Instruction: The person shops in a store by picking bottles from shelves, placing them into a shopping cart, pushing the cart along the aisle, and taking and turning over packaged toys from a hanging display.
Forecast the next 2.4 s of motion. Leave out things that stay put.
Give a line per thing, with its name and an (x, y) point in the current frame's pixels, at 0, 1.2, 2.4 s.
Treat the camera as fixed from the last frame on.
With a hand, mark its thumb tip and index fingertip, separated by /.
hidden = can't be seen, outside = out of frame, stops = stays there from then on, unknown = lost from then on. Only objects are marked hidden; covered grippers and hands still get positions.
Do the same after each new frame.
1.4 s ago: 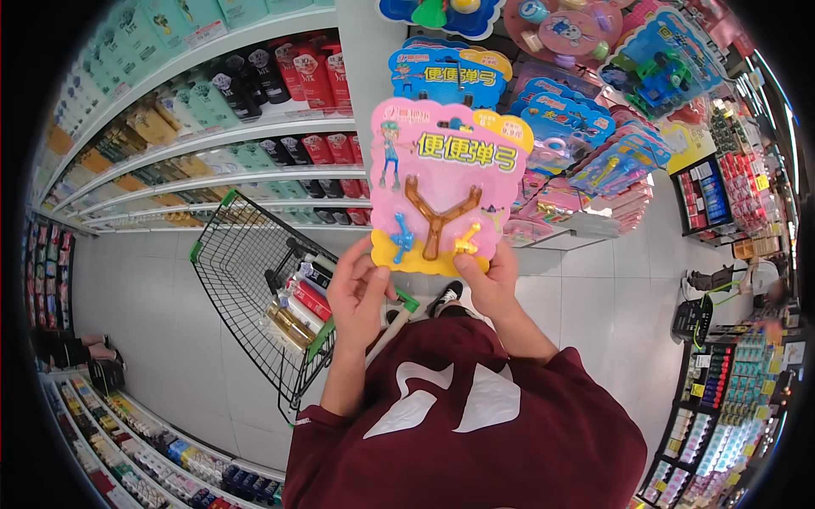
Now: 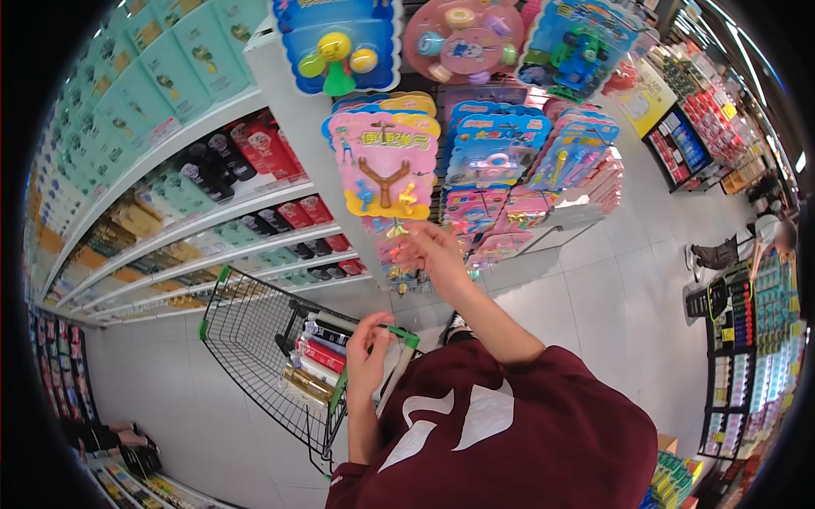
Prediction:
pink pack with round red toy: (623, 74) (623, 74) (659, 97)
left hand: (386, 331)/(386, 314) (440, 321)/(440, 306) (511, 306)/(511, 290)
right hand: (414, 230)/(404, 229) (591, 190)/(594, 184) (643, 100)/(677, 76)

